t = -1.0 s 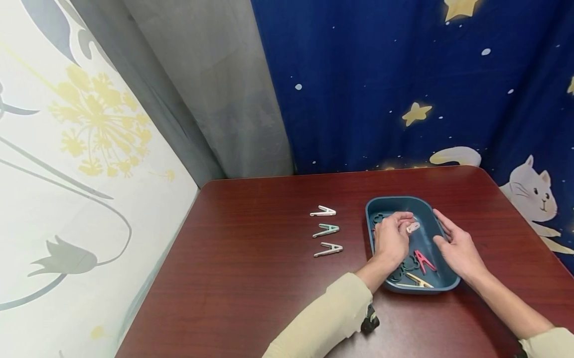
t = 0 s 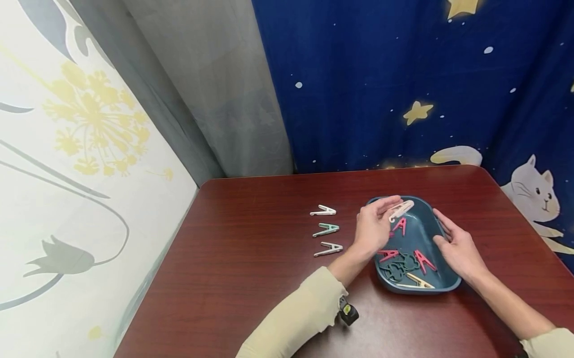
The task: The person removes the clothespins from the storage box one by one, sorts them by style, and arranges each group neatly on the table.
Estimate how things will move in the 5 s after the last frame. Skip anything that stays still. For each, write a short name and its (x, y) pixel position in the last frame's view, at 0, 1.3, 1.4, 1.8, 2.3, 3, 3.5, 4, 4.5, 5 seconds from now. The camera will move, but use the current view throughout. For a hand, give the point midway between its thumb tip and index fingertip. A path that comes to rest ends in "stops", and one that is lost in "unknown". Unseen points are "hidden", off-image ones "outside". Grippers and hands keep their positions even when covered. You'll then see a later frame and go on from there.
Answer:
pale pink clothespin: (402, 210) (344, 249) (341, 252) (332, 263) (331, 266) stops
left hand: (394, 204) (336, 242) (334, 245) (324, 257) (322, 261) (322, 264) (323, 257) (357, 215) (412, 223) (434, 263)

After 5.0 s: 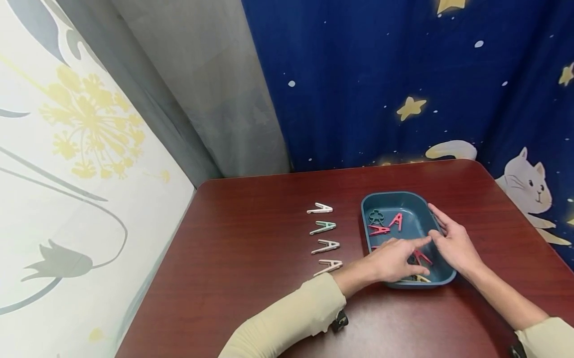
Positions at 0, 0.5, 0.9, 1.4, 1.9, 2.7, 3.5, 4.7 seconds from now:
yellow clothespin: (419, 279) (419, 279) (419, 280) (419, 280) (426, 270) (405, 238) (342, 259) (331, 288)
left hand: (429, 257) (425, 275) (417, 276) (418, 274) (426, 263) (396, 231) (334, 251) (321, 281)

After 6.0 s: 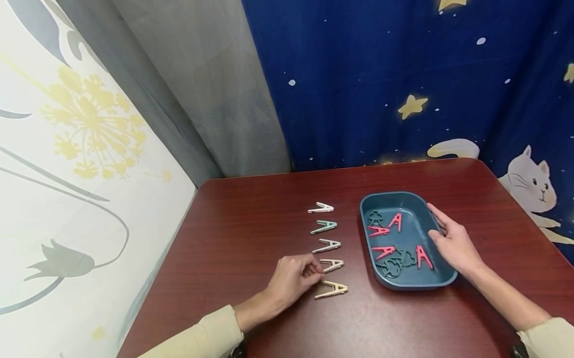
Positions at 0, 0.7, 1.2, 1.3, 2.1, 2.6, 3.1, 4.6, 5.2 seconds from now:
red clothespin: (396, 221) (396, 221) (396, 221) (396, 221) (398, 219) (397, 220) (403, 225) (417, 209) (356, 184)
left hand: (317, 274) (343, 200) (387, 196) (391, 198) (399, 212) (397, 217) (397, 220) (406, 205) (346, 181)

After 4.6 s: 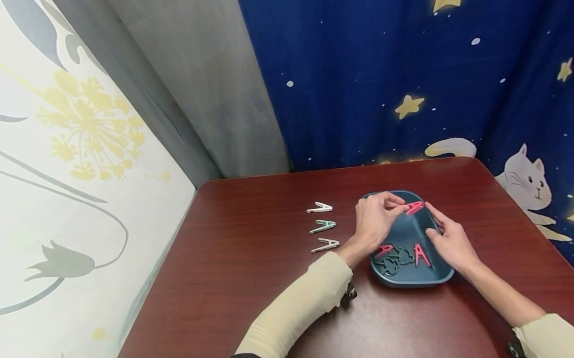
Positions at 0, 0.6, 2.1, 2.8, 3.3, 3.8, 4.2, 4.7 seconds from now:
red clothespin: (413, 208) (354, 183) (297, 216) stops
left hand: (403, 204) (344, 181) (286, 210) (285, 209) (282, 192) (341, 171) (391, 197) (414, 231)

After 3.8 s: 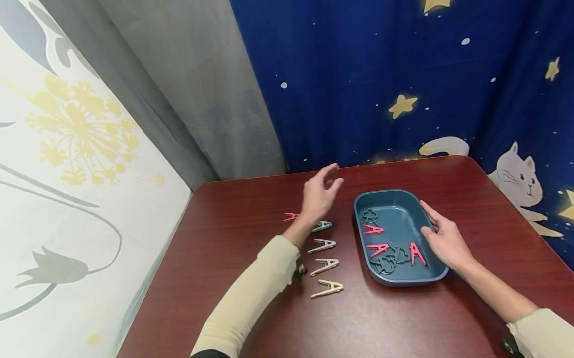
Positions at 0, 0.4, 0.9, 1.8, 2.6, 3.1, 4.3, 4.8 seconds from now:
red clothespin: (416, 254) (416, 254) (416, 254) (414, 250) (420, 240) (421, 240) (379, 213) (338, 200)
left hand: (336, 172) (385, 196) (409, 229) (408, 247) (418, 232) (417, 232) (368, 206) (325, 192)

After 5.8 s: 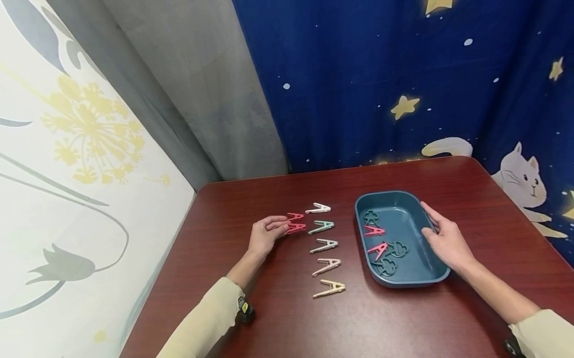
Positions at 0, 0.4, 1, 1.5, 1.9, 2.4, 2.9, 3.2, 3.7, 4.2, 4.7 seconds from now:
red clothespin: (374, 231) (374, 231) (374, 231) (374, 231) (374, 231) (374, 231) (381, 231) (384, 231) (390, 232) (406, 244) (404, 232)
left hand: (282, 223) (280, 232) (281, 233) (277, 227) (294, 195) (358, 191) (382, 211) (380, 219) (383, 227) (397, 240) (400, 231)

